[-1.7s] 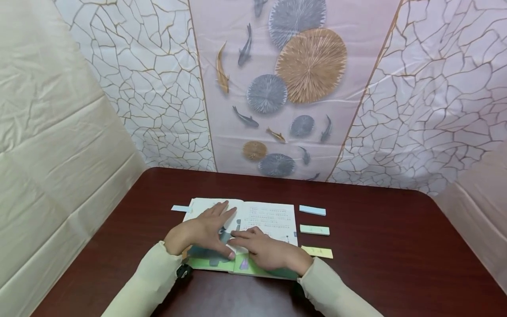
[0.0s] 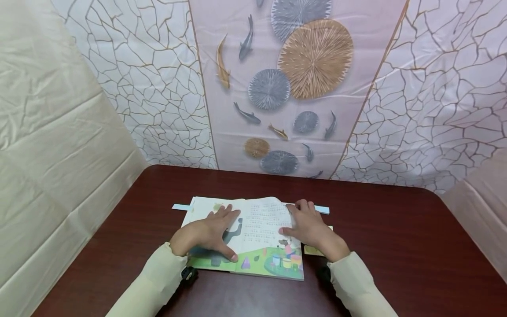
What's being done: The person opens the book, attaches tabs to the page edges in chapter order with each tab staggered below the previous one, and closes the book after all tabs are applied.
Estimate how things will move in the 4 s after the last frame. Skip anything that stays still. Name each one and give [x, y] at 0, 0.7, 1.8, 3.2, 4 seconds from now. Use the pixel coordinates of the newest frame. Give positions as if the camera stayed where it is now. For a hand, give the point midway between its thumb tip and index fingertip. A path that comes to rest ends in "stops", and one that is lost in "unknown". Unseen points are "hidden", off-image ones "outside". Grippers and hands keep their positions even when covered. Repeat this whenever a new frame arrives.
left hand: [245, 232] [251, 224] [204, 207] [240, 231] [241, 231]
right hand: [288, 215] [274, 206] [242, 232] [245, 248] [290, 215]

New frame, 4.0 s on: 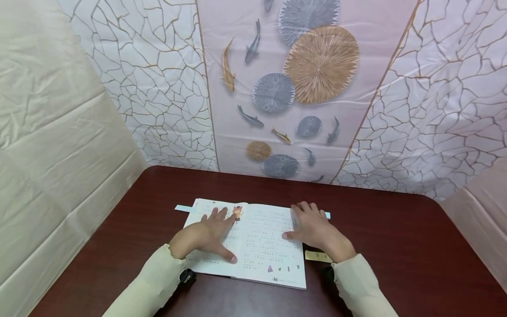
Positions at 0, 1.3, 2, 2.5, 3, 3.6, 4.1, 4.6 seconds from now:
left hand: [242, 235] [242, 234] [257, 230] [226, 205] [198, 206] [218, 213] [229, 231] [233, 230]
right hand: [291, 219] [290, 192] [268, 208] [248, 229] [240, 245] [238, 253] [237, 253] [280, 222]

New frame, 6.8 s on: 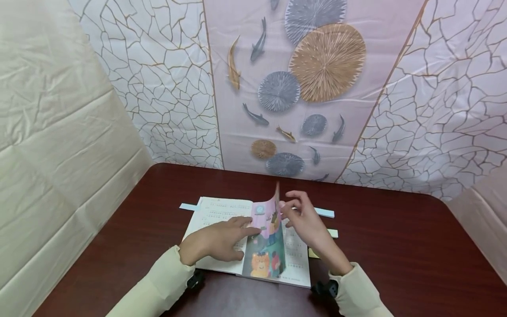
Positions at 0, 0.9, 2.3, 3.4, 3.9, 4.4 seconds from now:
left hand: [256, 240] [223, 205] [244, 229] [247, 238] unknown
right hand: [286, 199] [251, 228] [252, 248] [287, 221] [299, 226] [298, 228]

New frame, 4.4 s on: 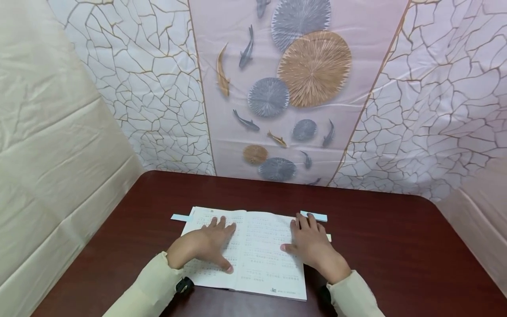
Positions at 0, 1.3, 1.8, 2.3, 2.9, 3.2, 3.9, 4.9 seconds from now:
left hand: [240, 245] [245, 232] [215, 225] [196, 225] [212, 216] [236, 241] [242, 247] unknown
right hand: [291, 233] [256, 241] [252, 243] [240, 254] [242, 255] [243, 253] [248, 251] [284, 231]

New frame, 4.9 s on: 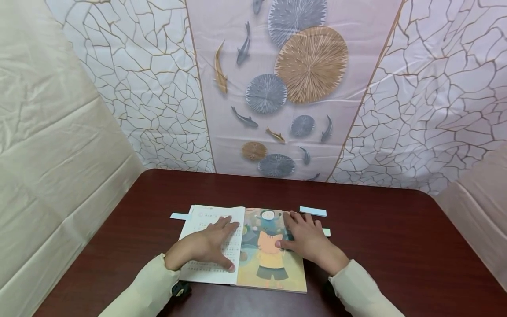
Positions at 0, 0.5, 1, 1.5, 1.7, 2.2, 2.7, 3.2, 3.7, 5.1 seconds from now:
right hand: [284, 227] [301, 199] [255, 229] [273, 219] [265, 224] [247, 230] [239, 240] [236, 250] [240, 257] [285, 228]

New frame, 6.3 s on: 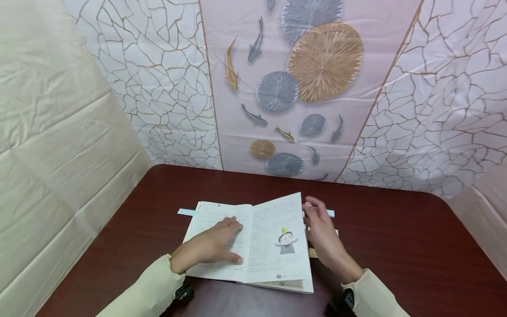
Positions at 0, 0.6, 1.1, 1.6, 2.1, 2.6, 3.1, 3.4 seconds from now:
left hand: [247, 242] [247, 240] [233, 207] [219, 205] [202, 223] [217, 223] [246, 242] [246, 244]
right hand: [308, 200] [267, 228] [257, 243] [252, 248] [249, 253] [252, 253] [254, 253] [262, 242]

